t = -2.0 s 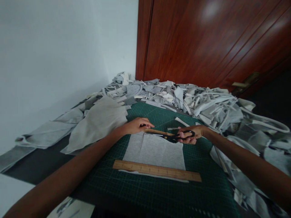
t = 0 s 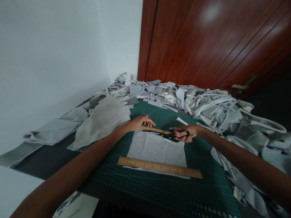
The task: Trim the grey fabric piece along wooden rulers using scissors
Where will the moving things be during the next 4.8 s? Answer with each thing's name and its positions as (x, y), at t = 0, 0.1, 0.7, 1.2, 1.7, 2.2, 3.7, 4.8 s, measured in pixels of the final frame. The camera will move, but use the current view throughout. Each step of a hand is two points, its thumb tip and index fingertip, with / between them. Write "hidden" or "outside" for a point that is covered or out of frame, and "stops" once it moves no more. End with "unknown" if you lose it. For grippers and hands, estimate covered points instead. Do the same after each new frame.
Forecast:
black-handled scissors: (170, 136) (170, 136) (166, 135) (163, 134) (162, 135) (160, 135) (199, 128) hidden
thin grey fabric strip: hidden hidden hidden hidden hidden hidden (164, 134) (195, 117)
left hand: (149, 116)/(155, 127) (149, 116)/(155, 127) (148, 118)/(154, 127) (148, 117)/(154, 128) (148, 117)/(154, 127) (147, 116)/(154, 127) (152, 127)/(153, 127) (150, 127)/(152, 125)
right hand: (175, 135)/(177, 139) (175, 136)/(177, 140) (171, 133)/(174, 140) (167, 132)/(170, 139) (167, 138)/(174, 138) (165, 135)/(169, 140) (207, 135)/(201, 133) (198, 123)/(197, 118)

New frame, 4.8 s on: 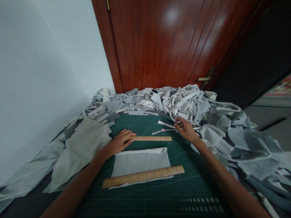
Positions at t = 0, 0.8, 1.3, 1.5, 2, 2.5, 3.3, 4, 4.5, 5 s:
wooden ruler: (146, 138) (146, 137) (144, 159) (144, 160) (144, 160) (142, 152) (147, 147) (147, 146) stops
left hand: (134, 140)/(136, 137) (134, 138)/(139, 136) (142, 183)/(156, 176) (143, 182)/(156, 172) (146, 183)/(156, 175) (144, 186)/(158, 174) (148, 184)/(159, 174) (148, 184)/(160, 173) (137, 157)/(143, 154) (134, 147)/(139, 145)
right hand: (175, 124)/(174, 119) (161, 138)/(157, 136) (174, 157)/(164, 152) (175, 159)/(165, 154) (148, 165)/(144, 159) (145, 154)/(142, 151) (151, 151)/(144, 146) (153, 149)/(147, 146) (154, 146)/(148, 144) (153, 146)/(149, 144)

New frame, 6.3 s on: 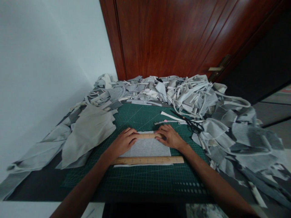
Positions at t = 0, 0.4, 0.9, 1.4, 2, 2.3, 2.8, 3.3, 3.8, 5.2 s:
pink tailor's chalk: (165, 121) (165, 121) (165, 121) (166, 120) (154, 124) (136, 129) (124, 135) (122, 134) (121, 135) (132, 134)
left hand: (136, 139)/(141, 137) (136, 144)/(142, 135) (146, 147)/(143, 136) (145, 147)/(144, 136) (147, 148)/(143, 136) (147, 148)/(144, 137) (147, 149)/(143, 141) (147, 149)/(143, 141) (144, 149)/(143, 144) (145, 147)/(144, 139)
right hand: (156, 138)/(155, 134) (156, 137)/(155, 134) (157, 134)/(156, 132) (165, 120)/(164, 118) (153, 125)/(153, 125) (134, 129)/(134, 130) (123, 136)/(122, 136) (122, 133)/(121, 134) (122, 133)/(120, 134) (133, 133)/(133, 134)

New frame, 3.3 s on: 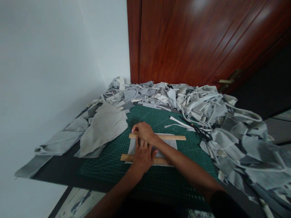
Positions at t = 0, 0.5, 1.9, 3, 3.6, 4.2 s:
pink tailor's chalk: (133, 132) (132, 133) (143, 134) (155, 133) (164, 133) (175, 134)
right hand: (133, 132)/(132, 132) (133, 131)/(131, 132) (144, 132)/(143, 133) (156, 131)/(154, 133) (166, 133)/(164, 133) (176, 133)/(174, 135)

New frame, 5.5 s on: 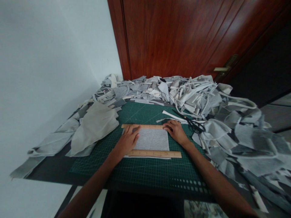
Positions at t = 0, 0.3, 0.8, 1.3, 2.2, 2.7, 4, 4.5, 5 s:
wooden ruler: (148, 127) (148, 125) (149, 125) (148, 125) (148, 137) (148, 132) (147, 129) stops
pink tailor's chalk: (173, 121) (174, 122) (174, 122) (174, 122) (174, 122) (174, 122) (174, 122) (174, 122) (146, 127)
left hand: (138, 135)/(142, 128) (138, 133)/(142, 126) (133, 131)/(137, 123) (132, 128)/(134, 121) (129, 143)/(137, 138) (128, 136)/(136, 131) (139, 138)/(138, 129) stops
right hand: (164, 128)/(163, 126) (165, 126)/(164, 125) (166, 127)/(163, 124) (167, 127)/(164, 125) (172, 139)/(164, 136) (169, 134)/(161, 130) (166, 128)/(164, 125) (174, 122)/(173, 122) (146, 126)/(145, 127)

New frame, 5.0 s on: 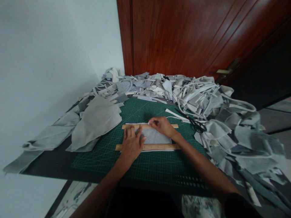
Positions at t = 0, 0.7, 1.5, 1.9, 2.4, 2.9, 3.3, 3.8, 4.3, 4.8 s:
wooden ruler: (150, 127) (151, 126) (151, 127) (151, 127) (151, 127) (151, 127) (151, 126) (152, 126) (152, 121) (152, 121)
pink tailor's chalk: (150, 124) (128, 123) (128, 125) (136, 124) (148, 124) (160, 123) (171, 122) hidden hidden hidden
left hand: (144, 137)/(141, 126) (144, 138)/(141, 132) (143, 138)/(141, 131) (144, 138)/(141, 128) (144, 137)/(141, 127) (145, 137)/(142, 127) (145, 138)/(141, 126) (138, 128)/(139, 125) (137, 122)/(139, 121) (133, 124)/(141, 122)
right hand: (150, 123)/(149, 124) (128, 123)/(126, 126) (129, 124)/(128, 126) (137, 124)/(135, 125) (149, 124)/(147, 125) (160, 124)/(159, 125) (172, 123)/(171, 125) (169, 126)/(167, 124) (167, 122)/(166, 121) (167, 121)/(165, 120)

